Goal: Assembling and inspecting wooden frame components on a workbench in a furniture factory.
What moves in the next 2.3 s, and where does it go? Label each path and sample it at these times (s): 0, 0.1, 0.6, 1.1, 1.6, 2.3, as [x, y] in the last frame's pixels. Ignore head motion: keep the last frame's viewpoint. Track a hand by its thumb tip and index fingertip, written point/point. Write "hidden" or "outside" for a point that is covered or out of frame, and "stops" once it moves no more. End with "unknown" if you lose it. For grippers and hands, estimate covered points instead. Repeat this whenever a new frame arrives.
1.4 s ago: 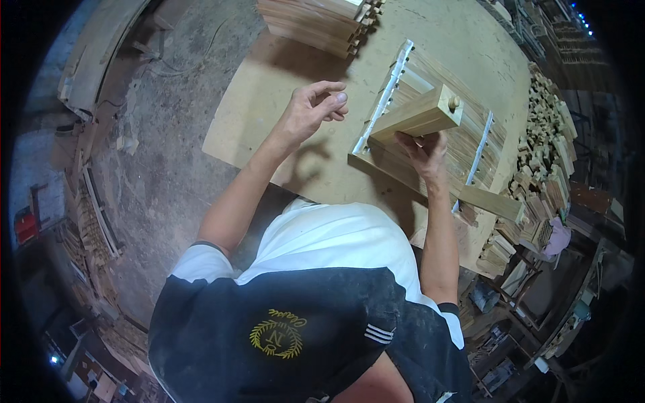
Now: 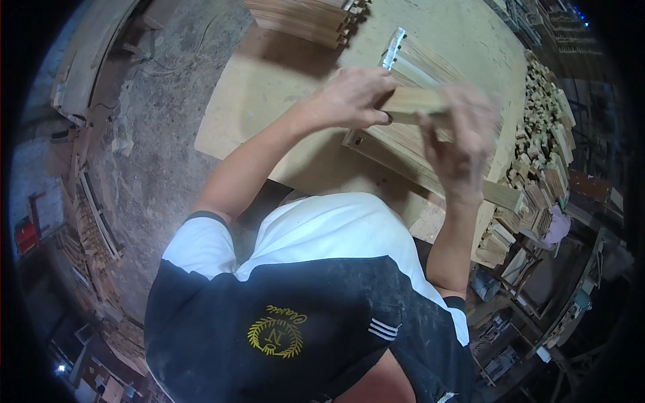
square wooden post with dowel end: [413, 105] [414, 101] [396, 107] [389, 116] [377, 106] hidden
long wooden rail: [398, 166] [398, 166] [398, 166] [398, 166] [412, 184] [490, 225]
left hand: [381, 123]/[396, 87] [390, 124]/[397, 92] [375, 130]/[382, 105] [375, 136]/[385, 108] [348, 134]/[340, 115] [403, 160]/[406, 142]
right hand: [428, 114]/[455, 85] [458, 120]/[514, 108] [394, 122]/[415, 95] [388, 131]/[414, 106] [472, 208]/[475, 210] [525, 247]/[526, 238]

